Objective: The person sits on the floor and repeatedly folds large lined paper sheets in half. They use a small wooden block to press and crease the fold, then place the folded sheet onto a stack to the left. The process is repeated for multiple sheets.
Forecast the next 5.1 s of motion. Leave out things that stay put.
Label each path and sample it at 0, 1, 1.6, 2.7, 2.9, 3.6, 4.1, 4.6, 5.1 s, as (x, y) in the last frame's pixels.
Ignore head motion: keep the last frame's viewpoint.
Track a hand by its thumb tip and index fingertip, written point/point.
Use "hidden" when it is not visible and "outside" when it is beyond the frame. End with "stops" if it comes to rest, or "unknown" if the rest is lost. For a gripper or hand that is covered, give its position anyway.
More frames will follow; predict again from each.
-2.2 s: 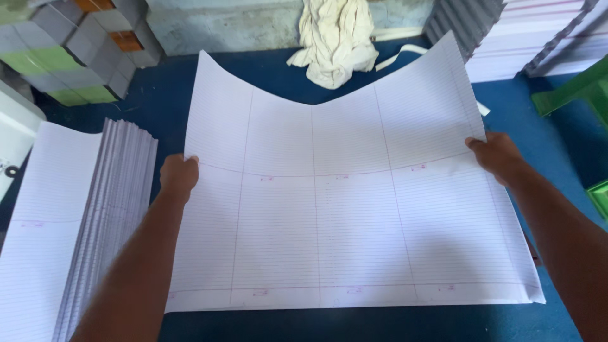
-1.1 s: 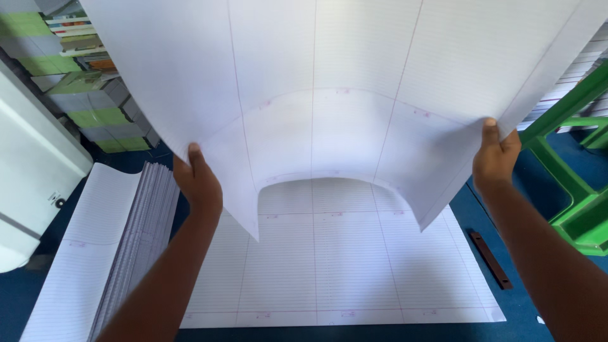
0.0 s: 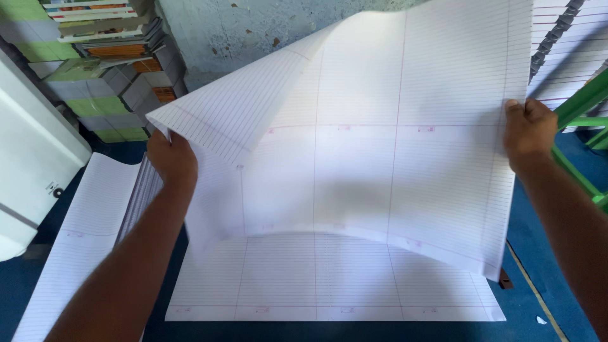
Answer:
large lined paper sheets: (351, 143) (340, 227) (345, 234) (370, 230) (366, 232) (354, 229) (342, 233) (341, 237) (334, 237)
left hand: (175, 124)/(182, 135) (218, 188)/(211, 194) (203, 220)/(200, 223) (247, 237)/(243, 240) (257, 235)/(254, 240) (257, 238)/(255, 240) (274, 234)/(265, 245) (288, 239)/(277, 245) (272, 241)/(266, 243)
right hand: (510, 102)/(506, 115) (468, 177)/(476, 191) (489, 222)/(498, 229) (485, 195)/(491, 202) (461, 217)/(451, 203) (330, 232)/(333, 239) (289, 246)/(293, 252) (282, 240)/(291, 259) (317, 227)/(319, 231)

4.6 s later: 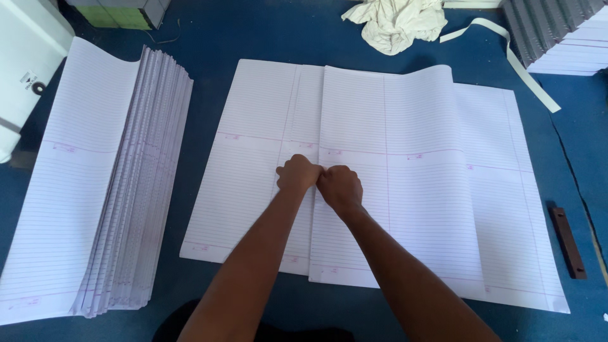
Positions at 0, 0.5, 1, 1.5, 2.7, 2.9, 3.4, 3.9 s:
large lined paper sheets: (388, 176) (376, 174) (369, 174) (365, 175) (361, 175) (362, 175) (365, 176) (367, 178)
left hand: (325, 170)/(311, 175) (305, 170)/(298, 171) (291, 169)/(288, 176) (294, 172)/(268, 154) (285, 170)/(274, 161) (284, 166)/(287, 158) (322, 198)/(303, 177) (327, 185)/(339, 170)
right hand: (319, 171)/(327, 192) (360, 162)/(360, 166) (449, 158)/(461, 159) (445, 170)/(451, 158) (429, 180)/(445, 159) (429, 181)/(445, 161) (476, 180)/(484, 168) (557, 232)/(593, 219)

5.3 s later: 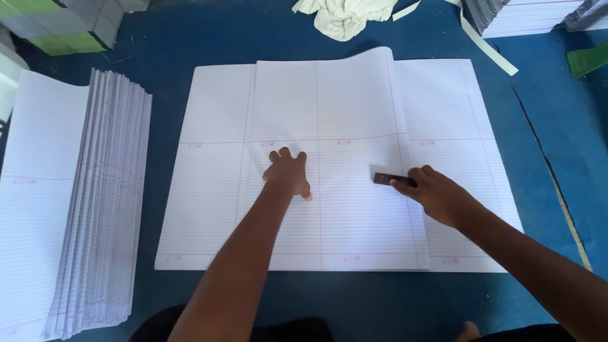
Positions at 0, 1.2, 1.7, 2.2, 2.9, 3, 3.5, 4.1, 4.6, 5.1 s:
dark wooden block: (403, 181) (404, 89) (399, 70) (397, 88) (412, 152) (413, 161) (415, 216) (426, 244) (475, 190) (486, 215)
left hand: (308, 201)/(299, 160) (308, 201)/(301, 157) (306, 200)/(300, 156) (305, 200)/(299, 155) (307, 192)/(296, 161) (302, 186)/(297, 167) (302, 186)/(297, 167) (309, 188)/(291, 176) (250, 172)/(251, 163) (254, 175)/(246, 167)
right hand: (424, 194)/(393, 181) (410, 102)/(398, 86) (404, 82)/(397, 67) (410, 100)/(394, 85) (429, 158)/(411, 144) (432, 168)/(413, 154) (434, 220)/(415, 210) (447, 250)/(426, 239) (484, 210)/(483, 181) (465, 185)/(472, 176)

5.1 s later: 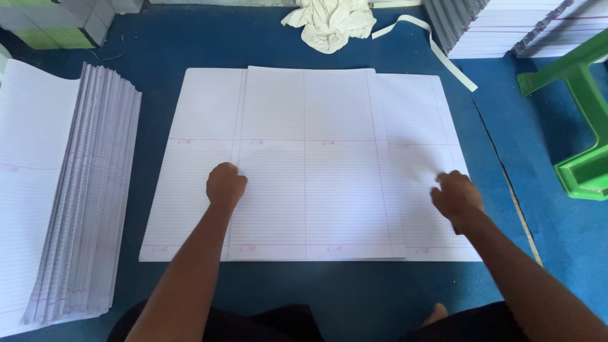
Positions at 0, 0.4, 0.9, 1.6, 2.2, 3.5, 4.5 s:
large lined paper sheets: (312, 159) (313, 160) (317, 161) (309, 162) (294, 160) (286, 160) (286, 161)
dark wooden block: (453, 217) (451, 201) stops
left hand: (243, 178)/(234, 171) (242, 176)/(237, 172) (257, 174)/(252, 172) (261, 174)/(255, 171) (271, 180)/(249, 172) (258, 178)/(252, 177) (255, 177)/(253, 172)
right hand: (435, 189)/(441, 182) (385, 173)/(398, 169) (352, 153)/(362, 160) (336, 168)/(347, 145) (295, 177)/(314, 148) (303, 165)/(317, 143) (305, 167)/(318, 145)

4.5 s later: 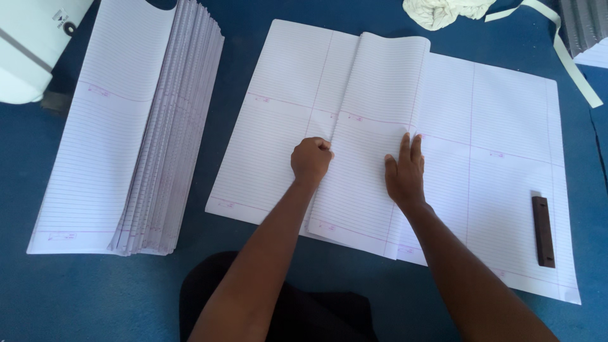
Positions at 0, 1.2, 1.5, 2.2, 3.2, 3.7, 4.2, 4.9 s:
dark wooden block: (543, 232) (543, 232) (551, 241) (496, 188) (420, 146) (430, 95) (435, 66) (436, 69)
left hand: (332, 154)/(330, 148) (344, 157)/(347, 144) (345, 165)/(346, 156) (346, 161)/(353, 134) (343, 164)/(363, 133) (347, 159)/(364, 135) (354, 154)/(365, 131) (349, 152)/(364, 131)
right hand: (389, 156)/(409, 135) (475, 186)/(500, 159) (515, 221)/(556, 223) (493, 202)/(495, 167) (431, 160)/(408, 147) (437, 114)/(420, 99) (438, 87)/(425, 70) (443, 84)/(432, 71)

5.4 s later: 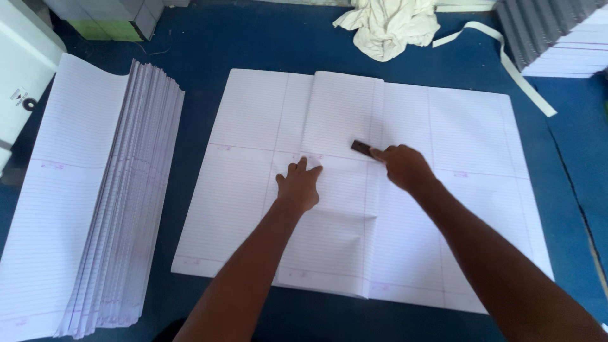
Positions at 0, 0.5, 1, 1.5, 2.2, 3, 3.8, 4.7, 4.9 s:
large lined paper sheets: (337, 179) (335, 172) (334, 173) (336, 177) (327, 181) (328, 172) (312, 171) (203, 147) (131, 151)
dark wooden block: (375, 154) (363, 210) (361, 274) (384, 305) (583, 294) (570, 286) (570, 286) (570, 286) hidden
left hand: (306, 190)/(318, 167) (311, 183)/(314, 166) (314, 192)/(310, 171) (376, 221)/(353, 188) (366, 215)/(352, 179) (341, 166)/(337, 160) (286, 172)/(281, 159) (171, 145)/(163, 129) (98, 151)/(85, 134)
right hand: (392, 165)/(375, 149) (382, 216)/(359, 200) (379, 281)/(355, 262) (399, 309)/(372, 279) (561, 293)/(583, 275) (457, 211)/(460, 197) (337, 199)/(343, 201) (213, 178)/(228, 160) (134, 198)/(160, 164)

